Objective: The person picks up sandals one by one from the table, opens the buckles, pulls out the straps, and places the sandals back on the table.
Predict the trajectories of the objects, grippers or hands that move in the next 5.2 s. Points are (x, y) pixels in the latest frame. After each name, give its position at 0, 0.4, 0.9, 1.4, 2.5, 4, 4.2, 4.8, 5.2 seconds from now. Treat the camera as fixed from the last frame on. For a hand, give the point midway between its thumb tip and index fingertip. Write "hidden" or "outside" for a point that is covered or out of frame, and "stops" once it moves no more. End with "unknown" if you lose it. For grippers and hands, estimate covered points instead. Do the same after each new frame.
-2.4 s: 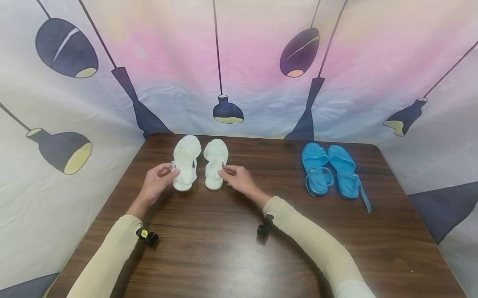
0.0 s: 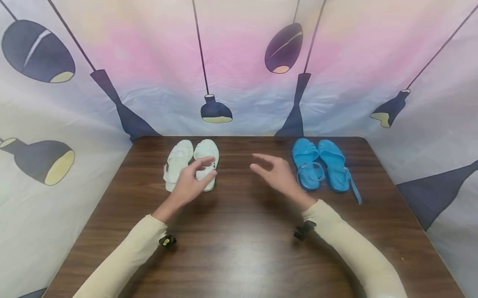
blue sandal: (306, 164) (306, 164) (306, 164) (306, 164) (307, 164) (260, 188) (258, 195) (257, 205) (257, 205)
left hand: (209, 165) (246, 164) (280, 163) (294, 165) (300, 169) (248, 193) (245, 201) (245, 215) (245, 217)
right hand: (246, 159) (282, 157) (311, 162) (312, 165) (311, 164) (262, 193) (259, 201) (258, 212) (257, 207)

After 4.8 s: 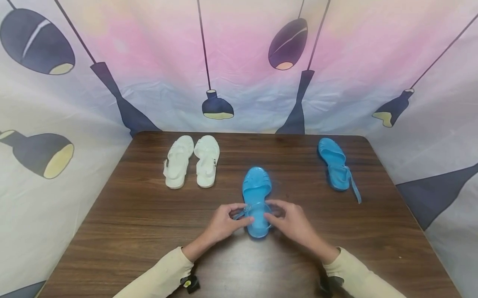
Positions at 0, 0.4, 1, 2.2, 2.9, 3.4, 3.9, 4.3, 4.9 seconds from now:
left hand: (245, 212) (245, 215) (238, 216) stops
right hand: (258, 210) (257, 205) (239, 207) (239, 212) stops

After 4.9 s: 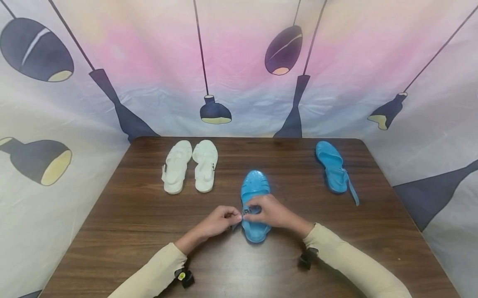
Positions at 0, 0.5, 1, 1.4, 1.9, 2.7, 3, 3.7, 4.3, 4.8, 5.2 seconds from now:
left hand: (236, 221) (235, 220) (234, 221) (235, 220) (235, 221) (236, 220) (235, 221) (235, 215) (236, 212) (241, 207) (236, 201)

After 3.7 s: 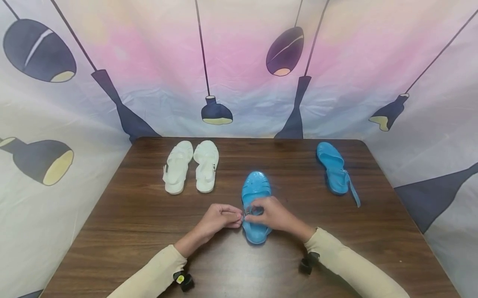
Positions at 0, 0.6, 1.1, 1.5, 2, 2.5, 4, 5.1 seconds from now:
left hand: (236, 216) (237, 212) (241, 208) (237, 202) (224, 212) (226, 220) (244, 214) (244, 215)
right hand: (239, 217) (242, 218) (243, 219) (240, 218) (240, 215) (246, 209) (251, 210) (245, 210)

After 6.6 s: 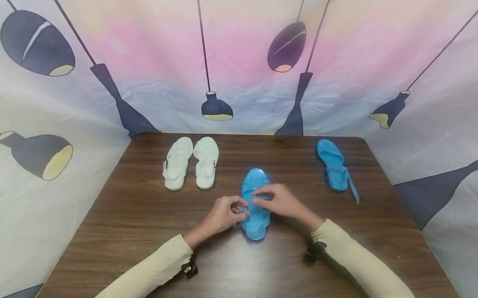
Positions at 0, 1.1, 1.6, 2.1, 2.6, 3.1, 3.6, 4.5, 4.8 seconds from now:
right hand: (245, 200) (246, 210) (251, 207) (257, 204) (264, 195) (250, 192) (255, 189) (260, 210) (258, 210)

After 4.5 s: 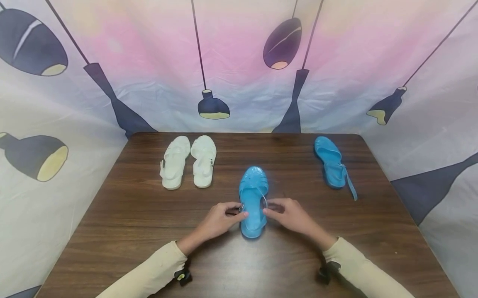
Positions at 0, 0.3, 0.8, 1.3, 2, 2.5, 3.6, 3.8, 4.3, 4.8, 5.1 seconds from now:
blue sandal: (253, 202) (253, 203) (257, 200) (269, 180) (297, 160) (303, 157) (306, 162) stops
left hand: (239, 210) (241, 212) (243, 205) (256, 187) (285, 166) (293, 160) (296, 163) (296, 164) (296, 164) (294, 161) (301, 155)
right hand: (258, 208) (256, 209) (260, 204) (276, 182) (323, 156) (336, 160) (338, 164) (337, 164) (337, 165) (341, 161) (344, 158)

